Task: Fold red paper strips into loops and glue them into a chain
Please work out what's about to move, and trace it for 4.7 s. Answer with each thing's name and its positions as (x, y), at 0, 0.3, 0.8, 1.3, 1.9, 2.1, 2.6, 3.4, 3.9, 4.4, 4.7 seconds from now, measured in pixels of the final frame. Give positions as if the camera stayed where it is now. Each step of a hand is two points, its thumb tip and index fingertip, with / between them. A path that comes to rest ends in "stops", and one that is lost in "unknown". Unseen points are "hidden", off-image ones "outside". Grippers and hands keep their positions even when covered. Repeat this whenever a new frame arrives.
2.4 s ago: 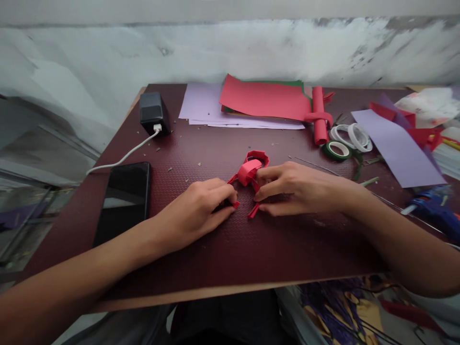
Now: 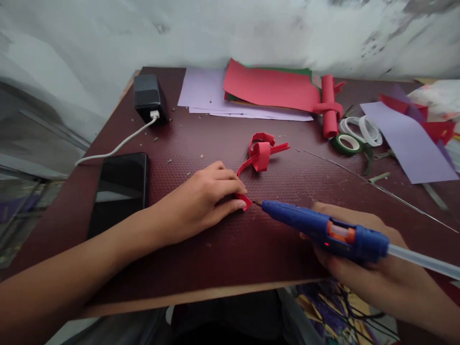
blue hot glue gun: (334, 233) (339, 238) (308, 227) (310, 230) (317, 232) (318, 233) (316, 235) (314, 242) (320, 237) (312, 236) (314, 239)
left hand: (245, 203)/(247, 201) (243, 203)/(250, 194) (235, 189)/(247, 192) (234, 187)/(243, 194) (235, 189)/(242, 198) (236, 189)/(243, 198) (234, 188)/(241, 198) stops
right hand: (320, 247)/(324, 254) (314, 242)/(321, 253) (296, 231)/(310, 244) (289, 231)/(305, 241) (289, 234)/(306, 240) (290, 234)/(308, 242) (287, 235)/(305, 243) (288, 240)/(312, 250) (293, 238)/(310, 249) (287, 236)/(306, 245) (289, 238)/(309, 248)

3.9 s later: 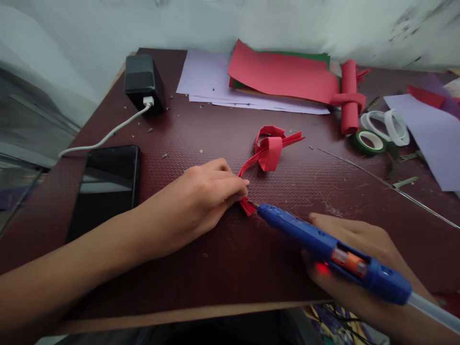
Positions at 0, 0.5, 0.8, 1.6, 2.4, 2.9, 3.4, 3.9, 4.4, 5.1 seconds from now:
red paper chain: (267, 156) (267, 157) (267, 156) (267, 156) (267, 158) (267, 157) (267, 154) (266, 154) (265, 158) (265, 167)
blue hot glue gun: (341, 256) (332, 255) (334, 259) (384, 280) (338, 263) (453, 243) outside outside outside outside
right hand: (305, 252)/(325, 267) (297, 249)/(321, 263) (299, 251)/(325, 266) (330, 265)/(371, 287) (309, 255)/(337, 273) unknown

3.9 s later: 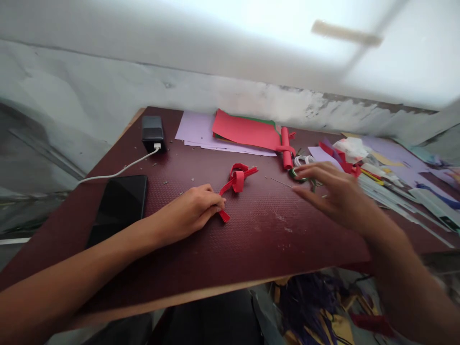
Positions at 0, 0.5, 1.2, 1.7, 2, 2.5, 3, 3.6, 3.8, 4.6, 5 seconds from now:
red paper chain: (236, 182) (236, 184) (236, 190) stops
blue hot glue gun: (376, 214) (365, 213) stops
left hand: (220, 204)/(225, 213) (219, 206)/(225, 217) (220, 207)/(224, 215) (222, 210)/(228, 214) (223, 213)/(224, 218) (222, 214)/(222, 220) (220, 216)/(222, 221) (225, 212)/(225, 218) (228, 213)/(228, 217) (223, 213)/(224, 215) (221, 210)/(222, 213)
right hand: (297, 188)/(296, 182) (253, 190)/(245, 198) (240, 211)/(244, 215) (240, 209)/(241, 214) (240, 208)/(245, 219) (237, 211)/(245, 224) (236, 212)/(246, 226) (233, 213)/(237, 218) stops

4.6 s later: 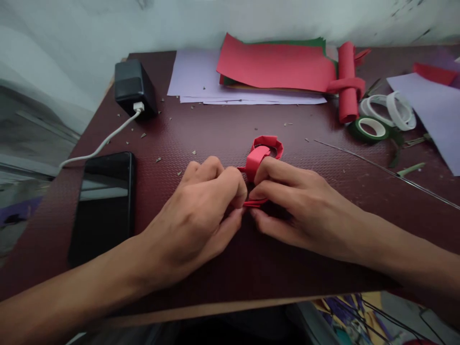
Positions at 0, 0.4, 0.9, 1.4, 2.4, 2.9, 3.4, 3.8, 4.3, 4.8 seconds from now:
red paper chain: (256, 167) (254, 166) (256, 169) (270, 184) (246, 167) (261, 164) (245, 163) (246, 171) (250, 172) (244, 172)
left hand: (235, 203)/(235, 213) (232, 198)/(232, 209) (239, 198)/(248, 189) (261, 204)/(249, 187) (234, 159)/(211, 144) (241, 187)/(217, 154) (219, 190)/(234, 161) (225, 187)/(234, 158) (220, 185)/(244, 167) (240, 192)/(238, 164)
right hand: (255, 204)/(254, 210) (257, 204)/(253, 208) (269, 195)/(259, 184) (279, 186)/(259, 179) (261, 188)/(245, 132) (283, 164)/(271, 143) (279, 175)/(267, 142) (263, 178)/(250, 153) (271, 179)/(248, 162) (258, 184)/(244, 154)

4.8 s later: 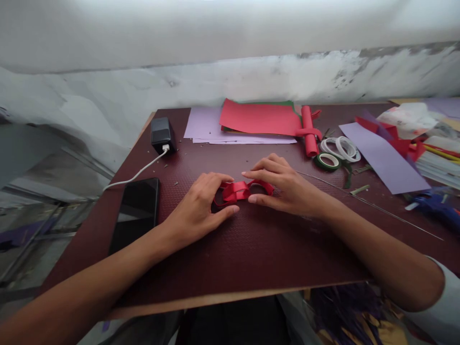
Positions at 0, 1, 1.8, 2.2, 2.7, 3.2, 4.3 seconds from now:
red paper chain: (239, 192) (238, 183) (240, 182) (241, 186) (240, 189) (240, 190) (246, 183)
left hand: (237, 206)/(235, 186) (231, 204)/(237, 174) (224, 188)/(225, 181) (218, 193)/(223, 190) (232, 203)/(224, 202) (225, 205)/(229, 167) (236, 207)/(228, 180)
right hand: (248, 199)/(239, 179) (250, 194)/(248, 198) (263, 181)/(253, 166) (269, 196)/(258, 175) (259, 204)/(244, 166) (254, 204)/(245, 177) (261, 183)/(248, 160)

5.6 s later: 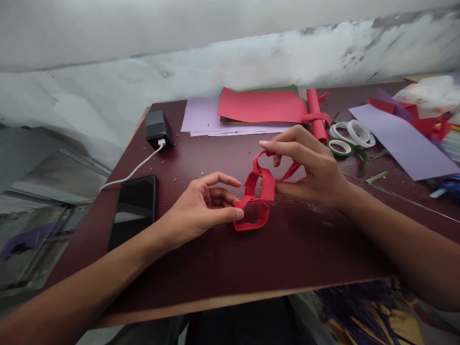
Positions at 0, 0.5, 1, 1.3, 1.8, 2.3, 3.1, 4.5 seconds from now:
red paper chain: (262, 189) (261, 188) (249, 177) (251, 179) (250, 180) (252, 179) (254, 181) (241, 167)
left hand: (249, 214)/(241, 189) (244, 208)/(240, 189) (240, 200)/(231, 178) (239, 200)/(229, 180) (227, 192)/(230, 177) (237, 210)/(239, 205) (238, 198)/(241, 198) (229, 189)/(227, 191)
right hand: (265, 178)/(254, 148) (264, 181)/(252, 152) (261, 177)/(252, 149) (264, 175)/(255, 147) (261, 186)/(251, 158) (261, 186)/(250, 161) (263, 185)/(250, 160) (292, 128)/(296, 103)

